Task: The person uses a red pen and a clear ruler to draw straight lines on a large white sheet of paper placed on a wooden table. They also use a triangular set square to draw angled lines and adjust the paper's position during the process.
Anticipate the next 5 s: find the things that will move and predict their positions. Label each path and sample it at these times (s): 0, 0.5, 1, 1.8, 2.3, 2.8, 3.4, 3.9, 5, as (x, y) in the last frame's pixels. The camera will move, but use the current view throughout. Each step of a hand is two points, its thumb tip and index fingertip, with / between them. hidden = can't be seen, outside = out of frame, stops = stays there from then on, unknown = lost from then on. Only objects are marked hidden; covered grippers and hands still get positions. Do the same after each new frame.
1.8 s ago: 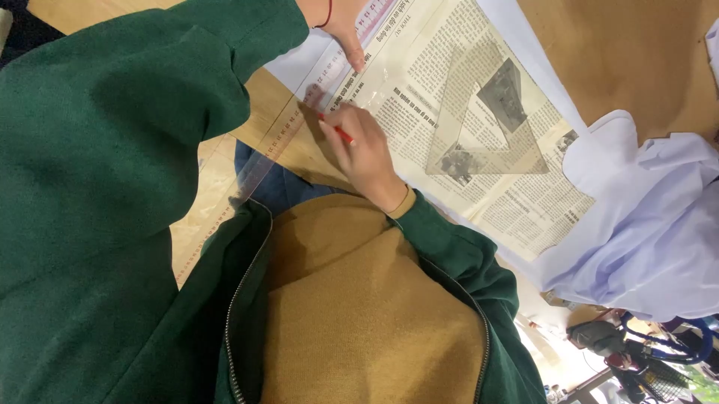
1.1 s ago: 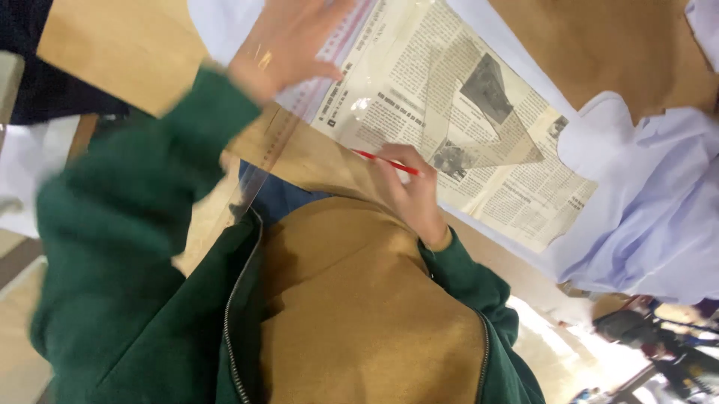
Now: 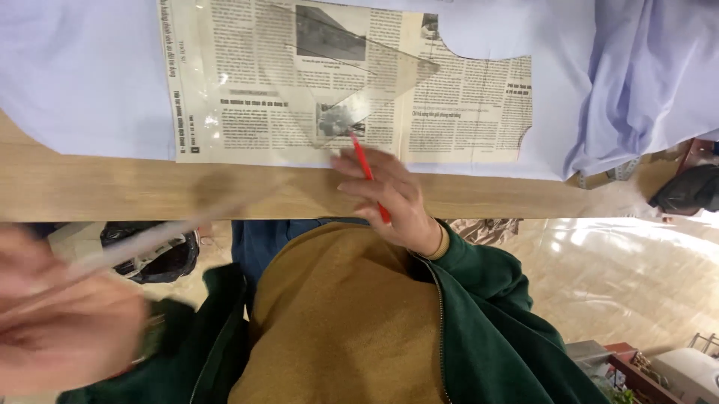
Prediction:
red pen: (368, 175) (476, 47) (471, 10) (481, 6) (479, 4) outside outside outside outside
long clear ruler with red markings: (140, 242) (318, 49) (346, 18) (340, 11) (341, 12) (332, 9) (340, 19) (336, 14) (334, 17)
left hand: outside/(48, 290) (329, 73)/(333, 80) (239, 22)/outside (250, 15)/outside (267, 3)/outside (270, 9)/outside (272, 23)/outside (258, 20)/(213, 7) (370, 60)/(348, 14)
right hand: (354, 208)/(342, 188) (437, 74)/(455, 76) (433, 48)/(455, 37) (441, 32)/(454, 21) (446, 27)/(454, 17) (449, 12)/(450, 1) outside outside outside

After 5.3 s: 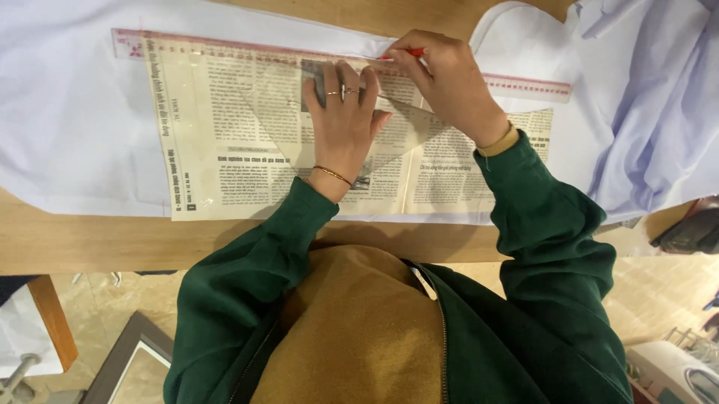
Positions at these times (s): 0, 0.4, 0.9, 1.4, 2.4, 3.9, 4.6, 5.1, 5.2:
red pen: (404, 54) (368, 48) (352, 39) (344, 45) (388, 53) (408, 55) (411, 59) (445, 67) (451, 62)
left hand: (390, 108)/(365, 68) (395, 118)/(368, 69) (393, 125)/(367, 74) (395, 125)/(368, 80) (411, 120)/(384, 77) (415, 128)/(401, 76) (416, 125)/(399, 72) (415, 127)/(403, 72) (417, 130)/(414, 77)
right hand: (391, 52)/(388, 54) (359, 43)/(363, 52) (342, 39)/(347, 45) (334, 44)/(340, 51) (376, 51)/(386, 55) (401, 54)/(403, 57) (402, 58)/(406, 61) (431, 64)/(436, 71) (442, 59)/(444, 64)

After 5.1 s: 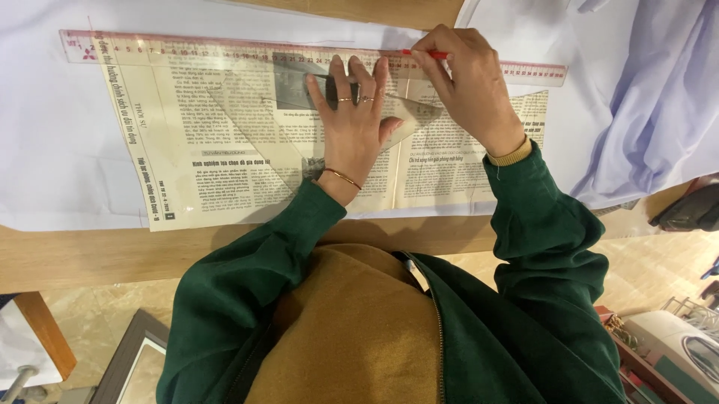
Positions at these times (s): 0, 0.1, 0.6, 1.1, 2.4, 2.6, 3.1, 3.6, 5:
red pen: (429, 54) (435, 48) (436, 51) (448, 58) (459, 60) (469, 61) (471, 57) (420, 42) (380, 62)
left hand: (403, 117)/(386, 59) (405, 121)/(398, 65) (408, 125)/(402, 69) (408, 124)/(401, 67) (409, 124)/(401, 66) (409, 125)/(402, 66) (408, 123)/(402, 65) (400, 122)/(378, 64) (318, 97)/(271, 51)
right hand: (414, 51)/(420, 58) (425, 46)/(428, 51) (430, 49)/(429, 53) (438, 56)/(439, 62) (450, 57)/(450, 60) (461, 59)/(461, 63) (461, 55)/(464, 58) (415, 36)/(408, 42) (373, 58)/(358, 48)

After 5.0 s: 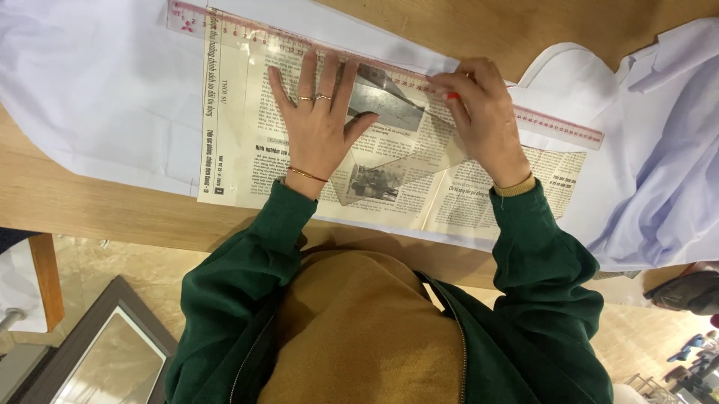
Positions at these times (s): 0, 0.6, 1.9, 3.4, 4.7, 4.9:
red pen: (452, 94) (409, 62) (372, 49) (418, 239) (576, 111) (590, 96)
long clear ruler with red markings: (389, 79) (384, 77) (380, 75) (421, 96) (417, 85) (426, 65)
left hand: (384, 112)/(354, 62) (381, 111)/(354, 63) (380, 109)/(351, 62) (413, 198)/(408, 172) (387, 179)/(407, 164) (382, 172)/(398, 158)
right hand: (446, 89)/(436, 77) (412, 56)/(401, 64) (373, 41)/(364, 53) (408, 234)/(409, 225) (512, 120)/(538, 101) (536, 88)/(553, 94)

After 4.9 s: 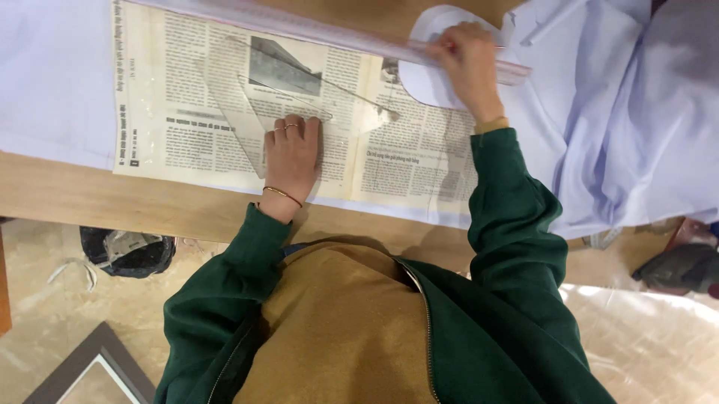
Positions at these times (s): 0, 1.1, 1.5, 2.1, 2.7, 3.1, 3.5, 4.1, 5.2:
red pen: (474, 47) (450, 104) outside (514, 16) outside outside outside (207, 142) (248, 126)
long clear ruler with red markings: (309, 30) outside stops
clear triangular set square: (286, 103) hidden hidden outside outside outside (95, 12) (47, 105) (104, 115)
newspaper pattern piece: (301, 118) (316, 111) (560, 7) outside stops
right hand: (425, 48)/(443, 52) (403, 110)/(415, 103) outside (472, 8)/outside outside outside (282, 37)/outside (184, 176)/(165, 138) (206, 129)/(225, 111)

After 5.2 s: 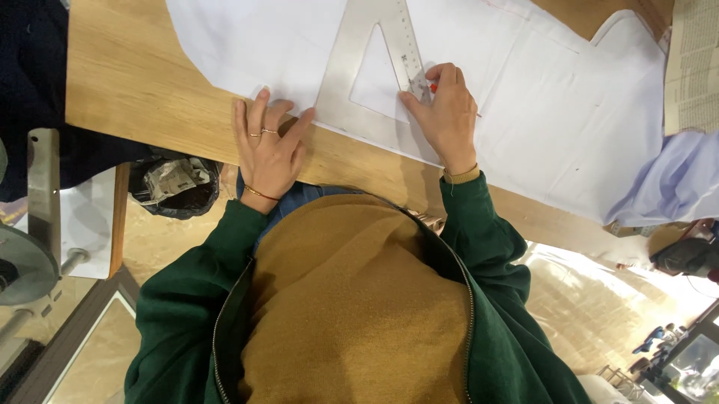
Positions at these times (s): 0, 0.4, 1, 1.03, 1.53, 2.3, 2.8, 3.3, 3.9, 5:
red pen: (455, 100) (456, 100) (464, 105) (464, 105) (464, 102) (586, 12) outside (553, 10) (391, 95) (407, 59)
long clear ruler with red markings: (640, 13) hidden hidden hidden hidden (670, 22) outside (513, 16) (266, 147) (278, 138)
clear triangular set square: (373, 76) (377, 76) (387, 84) (387, 84) (382, 84) (377, 82) (377, 82) (377, 82) (366, 69) (370, 67)
left hand: (294, 136)/(312, 113) (293, 134)/(310, 118) (292, 131)/(313, 119) (292, 130)/(314, 119) (293, 132)/(315, 119) (297, 126)/(302, 115) (278, 131)/(291, 122) (339, 199)/(294, 124) (260, 190)/(257, 174) (262, 182)/(263, 162)
right hand: (404, 94)/(431, 81) (405, 94)/(432, 81) (422, 97)/(437, 95) (422, 98)/(437, 95) (422, 98)/(435, 94) (572, 9)/(584, 2) outside unknown

